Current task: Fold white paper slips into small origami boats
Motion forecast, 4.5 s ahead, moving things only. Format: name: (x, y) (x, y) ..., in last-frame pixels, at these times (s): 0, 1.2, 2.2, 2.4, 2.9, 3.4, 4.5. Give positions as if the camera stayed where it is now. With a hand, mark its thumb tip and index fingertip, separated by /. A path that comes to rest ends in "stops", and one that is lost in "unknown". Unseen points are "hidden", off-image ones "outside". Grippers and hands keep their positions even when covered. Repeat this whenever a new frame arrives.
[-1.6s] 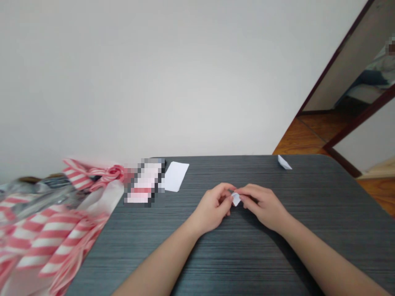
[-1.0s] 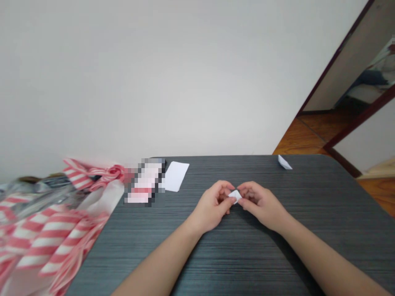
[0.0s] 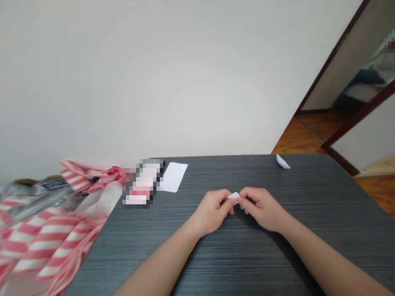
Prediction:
small white origami paper boat: (234, 197) (238, 205) (235, 197) (236, 196) (236, 197) (237, 207) (236, 202)

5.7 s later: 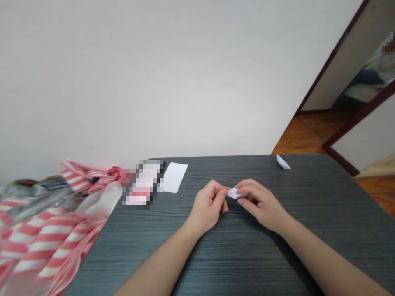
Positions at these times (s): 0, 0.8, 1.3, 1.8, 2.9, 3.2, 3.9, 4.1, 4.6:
left hand: (227, 190)/(227, 195) (233, 195)/(232, 192) (234, 198)/(234, 204) (236, 200)/(233, 208) (236, 197)/(233, 207) (236, 198)/(232, 209) (234, 198)/(232, 208) (233, 195)/(230, 205) (233, 194)/(230, 204)
right hand: (240, 201)/(236, 197) (242, 196)/(242, 196) (239, 199)/(238, 205) (238, 200)/(240, 208) (239, 199)/(242, 207) (240, 198)/(242, 208) (240, 199)/(244, 210) (241, 197)/(245, 208) (239, 202)/(241, 209)

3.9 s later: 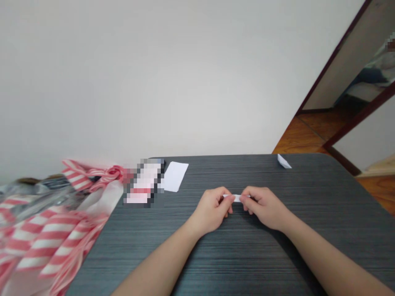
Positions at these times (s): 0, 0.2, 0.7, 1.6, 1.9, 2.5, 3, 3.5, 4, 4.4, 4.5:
left hand: (235, 197)/(233, 208) (234, 195)/(232, 205) (234, 194)/(231, 204) (236, 196)/(234, 206) (237, 198)/(235, 207) (230, 191)/(229, 202) (231, 192)/(232, 195) (239, 202)/(241, 205) (237, 200)/(242, 204) (239, 203)/(241, 207) (239, 202)/(241, 208)
right hand: (241, 198)/(245, 209) (243, 197)/(246, 207) (241, 202)/(242, 208) (240, 201)/(242, 207) (240, 201)/(242, 207) (243, 193)/(245, 204) (244, 191)/(248, 203) (240, 193)/(245, 203) (238, 198)/(242, 203) stops

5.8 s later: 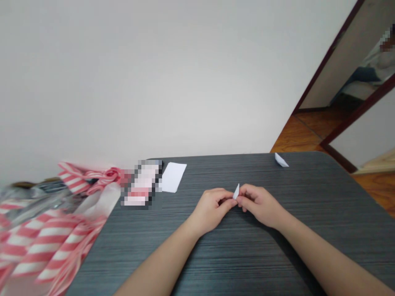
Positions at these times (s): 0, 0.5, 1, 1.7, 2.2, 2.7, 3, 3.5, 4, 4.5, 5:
left hand: (235, 201)/(238, 207) (236, 199)/(238, 205) (235, 198)/(237, 202) (234, 195)/(235, 201) (233, 196)/(234, 203) (233, 197)/(234, 203) (232, 195)/(235, 205) (233, 196)/(234, 200) (233, 196)/(235, 201) (232, 195)/(234, 201) (231, 195)/(233, 198)
right hand: (237, 199)/(239, 204) (237, 198)/(239, 204) (241, 198)/(245, 204) (239, 199)/(232, 200) (237, 201)/(231, 204) (236, 201)/(230, 204) (238, 200)/(233, 204) (240, 196)/(237, 198) (239, 201)/(233, 202) (237, 203)/(232, 205) (238, 203)/(230, 202)

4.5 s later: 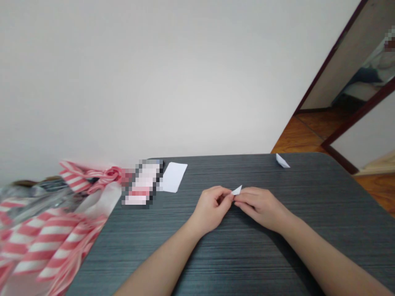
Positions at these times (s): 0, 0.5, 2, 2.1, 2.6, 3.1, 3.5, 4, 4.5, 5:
small white origami paper boat: (236, 192) (234, 190) (234, 190) (234, 190) (234, 191) (235, 188) (247, 173) (235, 196) (239, 198) (236, 193)
left hand: (232, 196)/(235, 202) (232, 195)/(234, 199) (223, 186)/(225, 189) (224, 188)/(227, 192) (224, 188)/(227, 192) (223, 187)/(227, 187) (224, 189)/(228, 191) (234, 201)/(238, 190) (234, 200)/(241, 200) (235, 199)/(238, 195)
right hand: (238, 204)/(232, 206) (238, 204)/(231, 202) (243, 193)/(241, 199) (243, 193)/(241, 199) (243, 194)/(241, 199) (248, 187)/(250, 195) (255, 174)/(258, 183) (245, 190)/(248, 199) (245, 187)/(250, 198) (238, 197)/(240, 198)

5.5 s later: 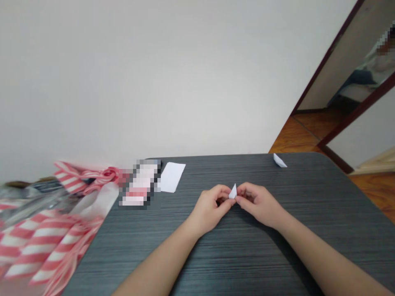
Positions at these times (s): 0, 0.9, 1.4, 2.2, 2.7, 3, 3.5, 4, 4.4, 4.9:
small white origami paper boat: (233, 193) (233, 193) (232, 193) (232, 188) (270, 156) (294, 156) (285, 159) (286, 159) (289, 156) (289, 156)
left hand: (234, 201)/(234, 197) (233, 199)/(233, 197) (232, 198)/(233, 197) (222, 187)/(225, 188) (225, 189)/(227, 189) (226, 190)/(228, 191) (227, 190)/(228, 191) (227, 190)/(228, 191) (229, 188)/(229, 190) (213, 183)/(216, 182)
right hand: (236, 198)/(235, 199) (237, 199)/(236, 199) (237, 198)/(235, 199) (245, 190)/(244, 195) (281, 164)/(277, 167) (303, 161)/(299, 166) (294, 165)/(291, 168) (293, 166)/(293, 168) (274, 167)/(271, 172) (242, 199)/(243, 202)

